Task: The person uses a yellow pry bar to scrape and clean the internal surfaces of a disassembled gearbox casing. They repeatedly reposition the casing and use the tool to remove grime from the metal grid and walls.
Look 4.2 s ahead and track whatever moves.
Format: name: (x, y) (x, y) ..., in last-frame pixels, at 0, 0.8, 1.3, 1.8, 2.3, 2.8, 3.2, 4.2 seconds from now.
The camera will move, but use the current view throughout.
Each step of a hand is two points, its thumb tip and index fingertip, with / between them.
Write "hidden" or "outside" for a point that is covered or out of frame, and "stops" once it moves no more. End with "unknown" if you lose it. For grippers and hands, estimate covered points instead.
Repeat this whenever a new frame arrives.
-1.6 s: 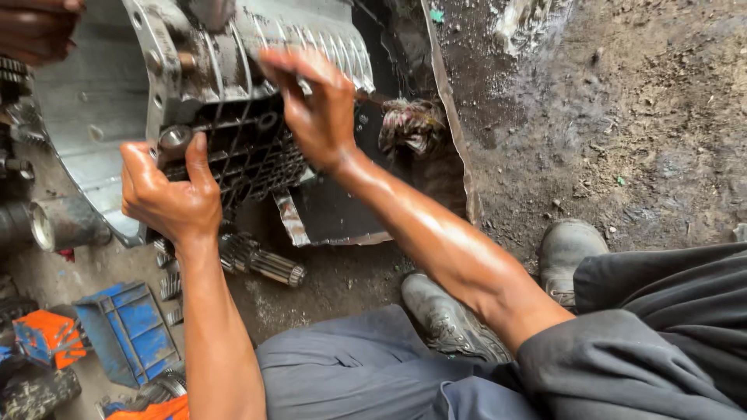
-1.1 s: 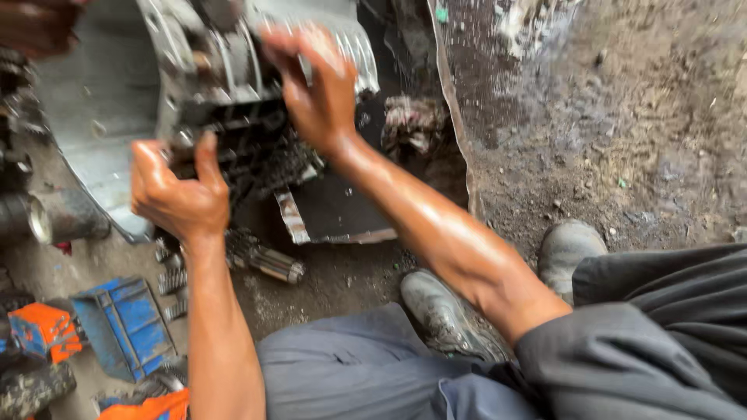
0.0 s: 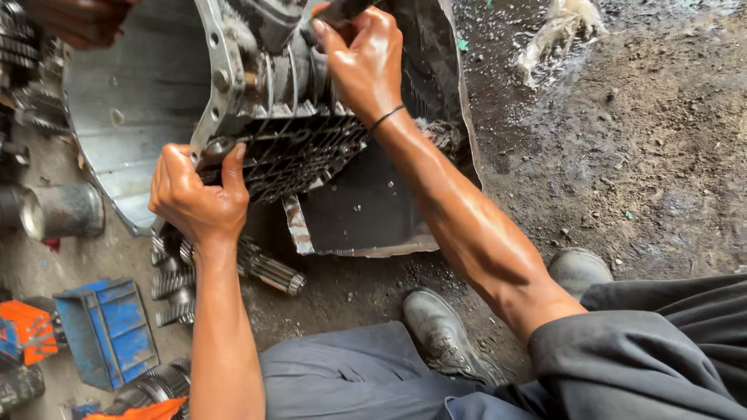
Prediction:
yellow hacksaw-blade scraper: (348, 7) (404, 4) outside (410, 32) (407, 90) (409, 80) (408, 102) (401, 101)
right hand: (327, 20)/(337, 21) (332, 33)/(331, 32) (320, 20)/(329, 32) (317, 56)/(323, 74) (315, 77)/(314, 76) (321, 74)/(322, 79) (319, 77)/(319, 78) (312, 88)/(312, 88)

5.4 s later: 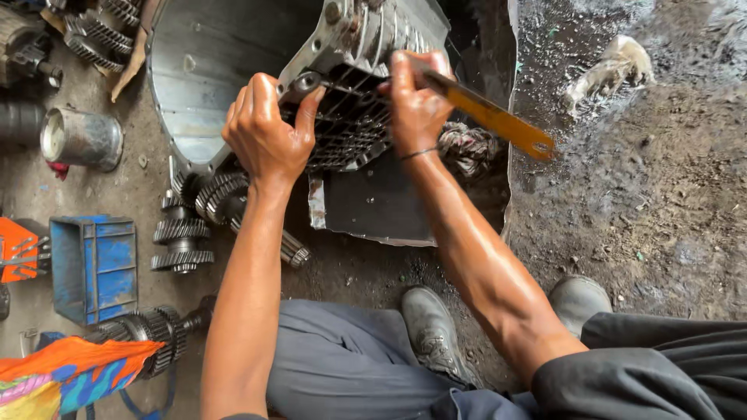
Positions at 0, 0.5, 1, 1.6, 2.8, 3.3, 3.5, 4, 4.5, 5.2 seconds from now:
yellow hacksaw-blade scraper: (475, 106) (501, 62) (516, 38) (459, 114) (451, 123) (458, 119) (454, 119) (453, 120) (442, 128) (451, 125)
right hand: (397, 53)/(402, 59) (397, 41)/(403, 50) (401, 40)/(408, 49) (390, 59)/(393, 79) (388, 61)/(391, 85) (391, 60)/(392, 82) (387, 58)/(392, 80) (386, 59)/(384, 83) (383, 64)/(383, 74) (389, 55)/(385, 69)

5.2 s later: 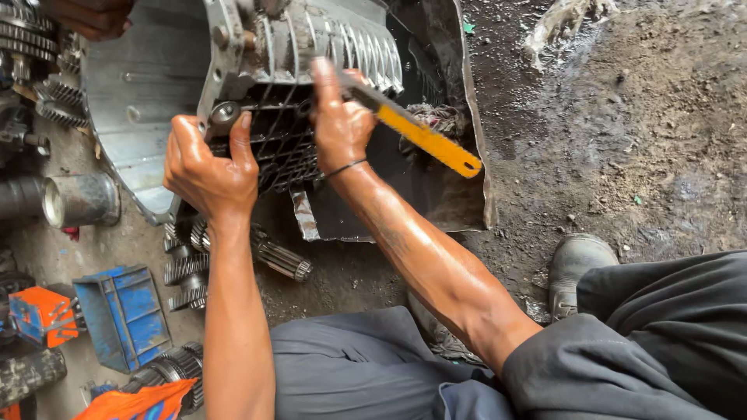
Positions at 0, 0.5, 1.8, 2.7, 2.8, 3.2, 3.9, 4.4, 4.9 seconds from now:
silver ribbed gearbox casing: (237, 84) (237, 82) (233, 82) (223, 70) (222, 75) (224, 73) (221, 86) (227, 75) (222, 70)
yellow hacksaw-blade scraper: (400, 123) (399, 117) (404, 85) (426, 98) (402, 118) (423, 99) (436, 53) (418, 85) outside
left hand: (248, 114)/(205, 131) (247, 112)/(205, 132) (251, 110)/(208, 129) (248, 100)/(205, 118) (249, 98)/(206, 119) (247, 101)/(207, 120) (249, 105)/(209, 122) (241, 109)/(201, 129) (238, 104)/(197, 125)
right hand: (320, 65)/(322, 79) (315, 64)/(321, 81) (319, 45)/(331, 62) (337, 54)/(336, 59) (333, 53)/(337, 66) (337, 61)/(335, 51) (326, 68)/(343, 82) (318, 64)/(329, 94) (304, 48)/(332, 60)

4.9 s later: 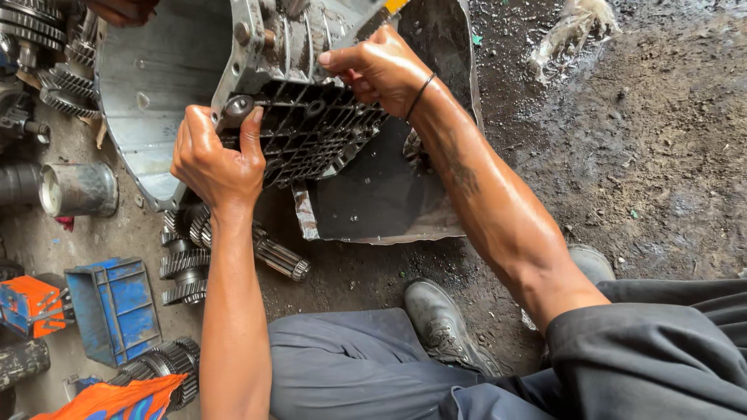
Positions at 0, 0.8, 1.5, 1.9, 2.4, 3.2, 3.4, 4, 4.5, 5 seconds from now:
yellow hacksaw-blade scraper: (389, 9) (394, 13) (389, 8) (398, 13) (396, 6) (384, 9) (381, 8) (392, 5) (368, 7) outside
right hand: (325, 63)/(350, 74) (324, 71)/(336, 76) (328, 71)/(343, 76) (327, 73)/(344, 78) (331, 72)/(342, 78) (330, 74)/(339, 78) (331, 72)/(342, 77) (330, 78)/(346, 78) (327, 73)/(341, 65) (338, 68)/(346, 38)

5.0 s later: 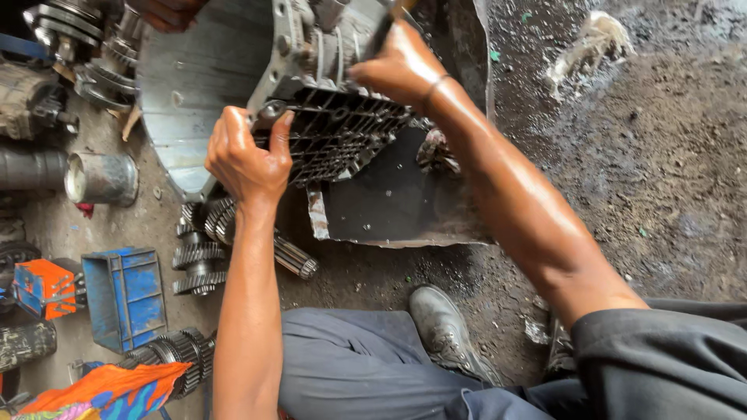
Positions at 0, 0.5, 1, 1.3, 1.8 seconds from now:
silver ribbed gearbox casing: (282, 82) (276, 92) (279, 90) (265, 109) (245, 155)
yellow hacksaw-blade scraper: (396, 10) (388, 38) (452, 19) (413, 15) (360, 18)
left hand: (294, 111)/(254, 124) (298, 113)/(261, 124) (301, 113)/(263, 124) (301, 122)/(265, 133) (290, 131)/(251, 134)
right hand: (358, 73)/(367, 46) (366, 74)/(385, 48) (366, 76)/(380, 73) (357, 59)/(365, 44) (337, 41)/(346, 8)

